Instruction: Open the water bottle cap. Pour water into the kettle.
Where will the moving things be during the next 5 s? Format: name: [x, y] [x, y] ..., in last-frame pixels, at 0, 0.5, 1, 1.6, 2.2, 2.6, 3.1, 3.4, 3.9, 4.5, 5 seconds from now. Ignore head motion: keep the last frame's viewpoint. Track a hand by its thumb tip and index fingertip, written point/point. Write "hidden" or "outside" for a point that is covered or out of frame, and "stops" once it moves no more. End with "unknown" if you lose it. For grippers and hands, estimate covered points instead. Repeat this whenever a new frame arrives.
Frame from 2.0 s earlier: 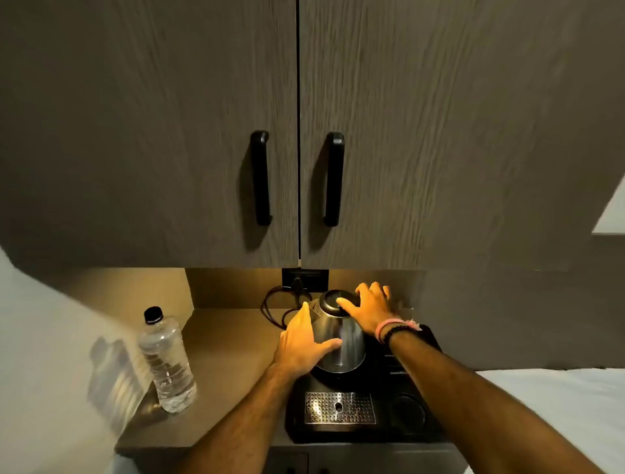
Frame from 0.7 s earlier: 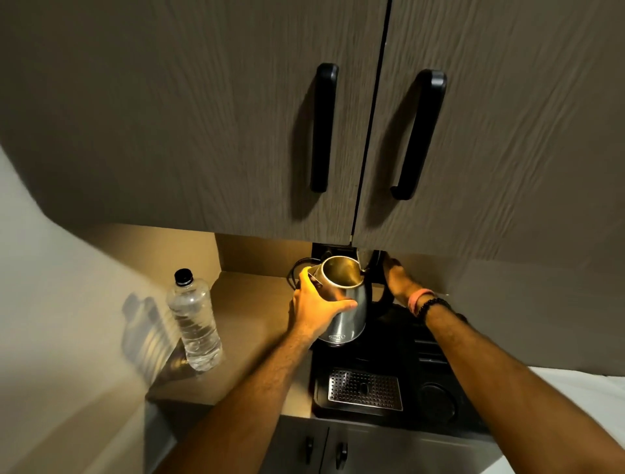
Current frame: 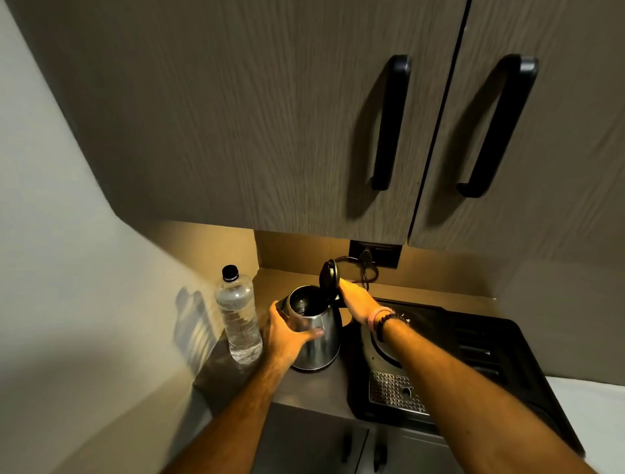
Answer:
clear plastic water bottle: [239, 319] [242, 321] [241, 320] [239, 318] [238, 317] [242, 322] [240, 346] stops
black bottle cap: [229, 273] [229, 272] [229, 269] [270, 364] [275, 374] stops
left hand: [326, 332]/[278, 302] [235, 269]/[219, 258] [248, 266]/[224, 262] [281, 368]/[271, 368] [270, 308]/[219, 298] [266, 309]/[233, 290] [275, 348]/[263, 309] [271, 354]/[261, 313] stops
right hand: [334, 284]/[329, 295] [333, 285]/[327, 292] [328, 281]/[325, 290] [331, 283]/[325, 285] [330, 279]/[322, 281] [332, 272]/[321, 279] [331, 281]/[336, 268] stops

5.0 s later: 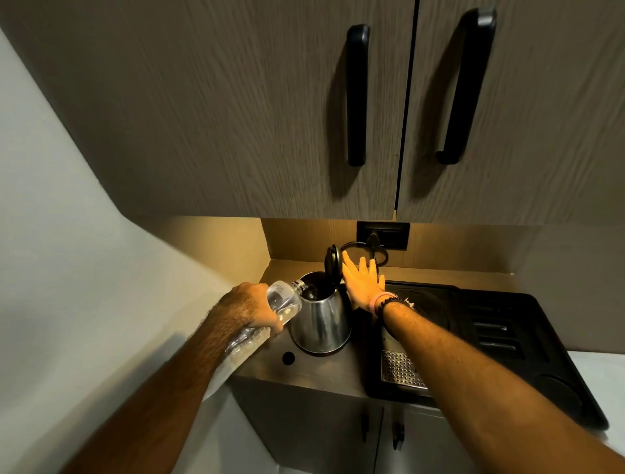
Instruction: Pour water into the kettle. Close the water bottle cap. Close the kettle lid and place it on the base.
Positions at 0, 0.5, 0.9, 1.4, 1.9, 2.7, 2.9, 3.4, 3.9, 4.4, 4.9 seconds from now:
stainless steel electric kettle: [320, 315] [320, 315] [320, 315] [320, 315] [320, 315] [320, 315] [320, 315] [319, 315] [324, 315] [325, 314] [343, 296]
clear plastic water bottle: [250, 334] [251, 337] [247, 309] [251, 305] [251, 308] [252, 309] [254, 309] [254, 310] [250, 305] stops
black bottle cap: [289, 359] [289, 359] [289, 359] [289, 359] [290, 355] [234, 260] stops
left hand: [280, 334]/[267, 299] [284, 328]/[267, 297] [269, 296]/[232, 281] [278, 312]/[237, 299] [292, 355]/[288, 346] [243, 254]/[234, 250] [247, 258]/[238, 257] [239, 262]/[232, 253] [323, 302]/[304, 272] [325, 304]/[295, 273] [353, 299]/[306, 257]
right hand: [339, 267]/[346, 253] [340, 268]/[346, 253] [337, 270]/[345, 254] [336, 270]/[345, 254] [335, 273]/[344, 255] [334, 270]/[345, 255] [335, 268]/[345, 254] [313, 270]/[335, 260] [329, 276]/[341, 266] [351, 293]/[346, 284] [373, 276]/[368, 260]

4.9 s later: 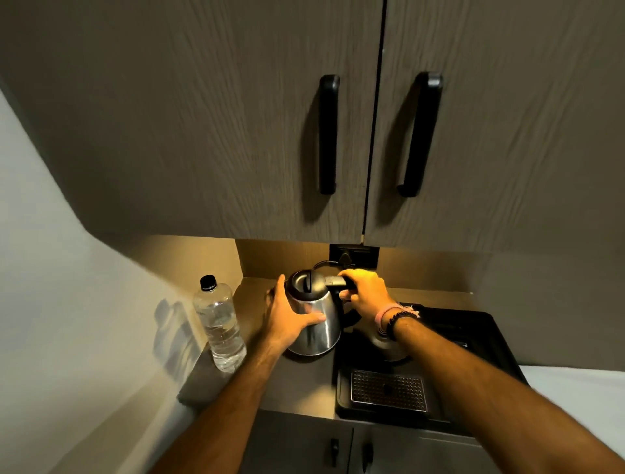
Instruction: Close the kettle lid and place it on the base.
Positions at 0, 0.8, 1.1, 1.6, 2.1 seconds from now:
stainless steel electric kettle: [314, 315] [393, 311] stops
left hand: [325, 319]/[279, 276] [411, 314]/[362, 265] [410, 319]/[359, 270] [408, 319]/[358, 272] [401, 322]/[360, 264]
right hand: [344, 295]/[339, 280] [429, 296]/[425, 283] [427, 298]/[422, 284] [429, 300]/[433, 280] [432, 300]/[439, 285]

